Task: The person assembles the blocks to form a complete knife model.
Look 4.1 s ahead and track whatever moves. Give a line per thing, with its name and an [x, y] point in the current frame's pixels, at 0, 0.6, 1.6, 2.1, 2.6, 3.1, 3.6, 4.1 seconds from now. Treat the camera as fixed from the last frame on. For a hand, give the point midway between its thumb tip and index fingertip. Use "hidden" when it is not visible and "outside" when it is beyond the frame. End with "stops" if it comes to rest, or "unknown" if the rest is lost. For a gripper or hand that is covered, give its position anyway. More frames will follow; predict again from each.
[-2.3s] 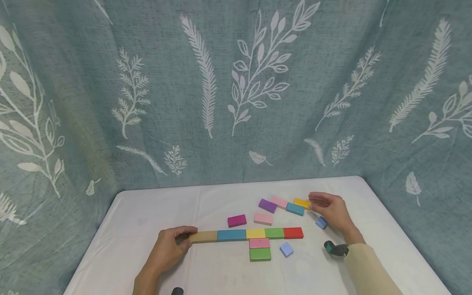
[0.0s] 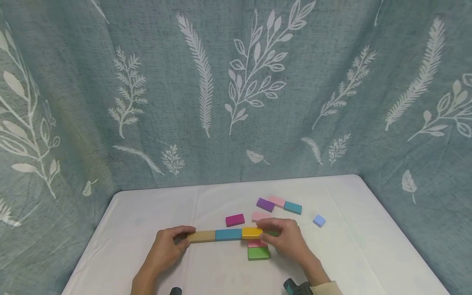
orange-yellow rectangular block: [252, 234] [236, 244] stops
right hand: [248, 227] [230, 238] [227, 241] [227, 242] [239, 226] [269, 201] [288, 199] [290, 201]

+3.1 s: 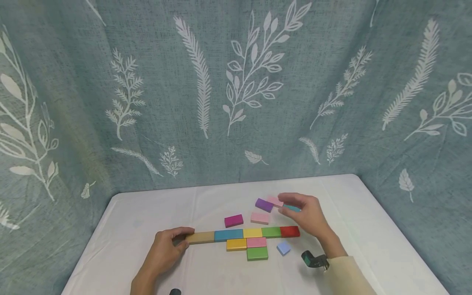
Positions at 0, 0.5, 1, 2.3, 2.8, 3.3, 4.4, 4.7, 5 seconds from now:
short teal block: [292, 208] [292, 208] [292, 208] [296, 205] [292, 215] [268, 235] [236, 255] stops
right hand: [268, 202] [286, 199] [288, 202] [292, 201] [287, 211] [264, 230] [231, 247] stops

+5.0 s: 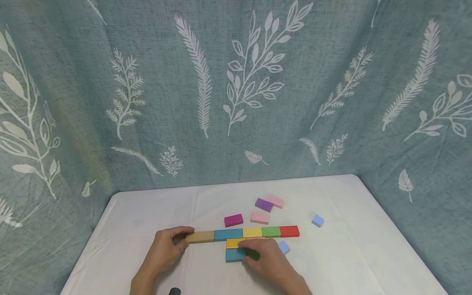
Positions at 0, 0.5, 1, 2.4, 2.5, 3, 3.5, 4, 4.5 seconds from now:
right hand: [229, 248] [225, 252] [225, 251] [263, 197] [266, 193] [271, 189] [270, 196] stops

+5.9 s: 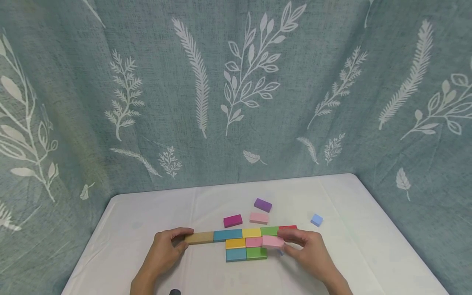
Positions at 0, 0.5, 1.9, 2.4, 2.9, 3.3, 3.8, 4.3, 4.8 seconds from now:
pink rectangular block: [273, 242] [246, 267] [234, 266] [234, 265] [234, 265] [238, 265] stops
left hand: [184, 235] [183, 235] [183, 234] [183, 235] [183, 235] [183, 233] [201, 232] [226, 256] [229, 262]
right hand: [268, 237] [242, 260] [224, 265] [224, 264] [224, 264] [228, 256] [254, 212] [264, 197] [260, 197]

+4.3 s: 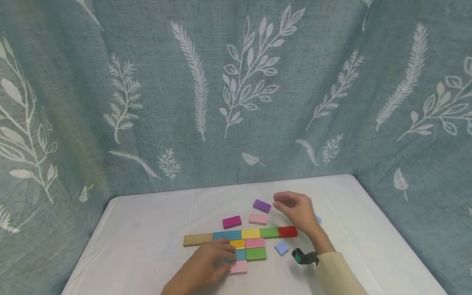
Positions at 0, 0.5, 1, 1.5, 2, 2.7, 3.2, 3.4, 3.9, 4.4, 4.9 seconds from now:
purple rectangular block: [262, 206] [262, 206] [262, 206] [262, 206] [262, 206] [280, 218] [283, 251] [272, 260] [259, 266] stops
left hand: [226, 258] [229, 264] stops
right hand: [263, 199] [260, 198] [258, 200] [257, 203] [257, 203] [276, 215] [278, 245] [267, 253] [253, 259] stops

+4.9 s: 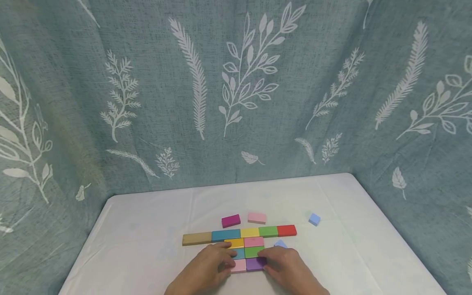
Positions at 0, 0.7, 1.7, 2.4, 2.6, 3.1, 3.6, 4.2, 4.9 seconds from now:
small light blue square block: [280, 244] [280, 244] [281, 246] [297, 244] [305, 240] [307, 239] hidden hidden hidden
pale pink rectangular block: [257, 218] [257, 218] [257, 218] [257, 218] [257, 218] [257, 218] [257, 218] [257, 219] [283, 222]
left hand: [227, 266] [234, 262] [244, 261] stops
right hand: [249, 259] [260, 240] [268, 239] [281, 239] [290, 234] [287, 217] [260, 210] [251, 215] [277, 218]

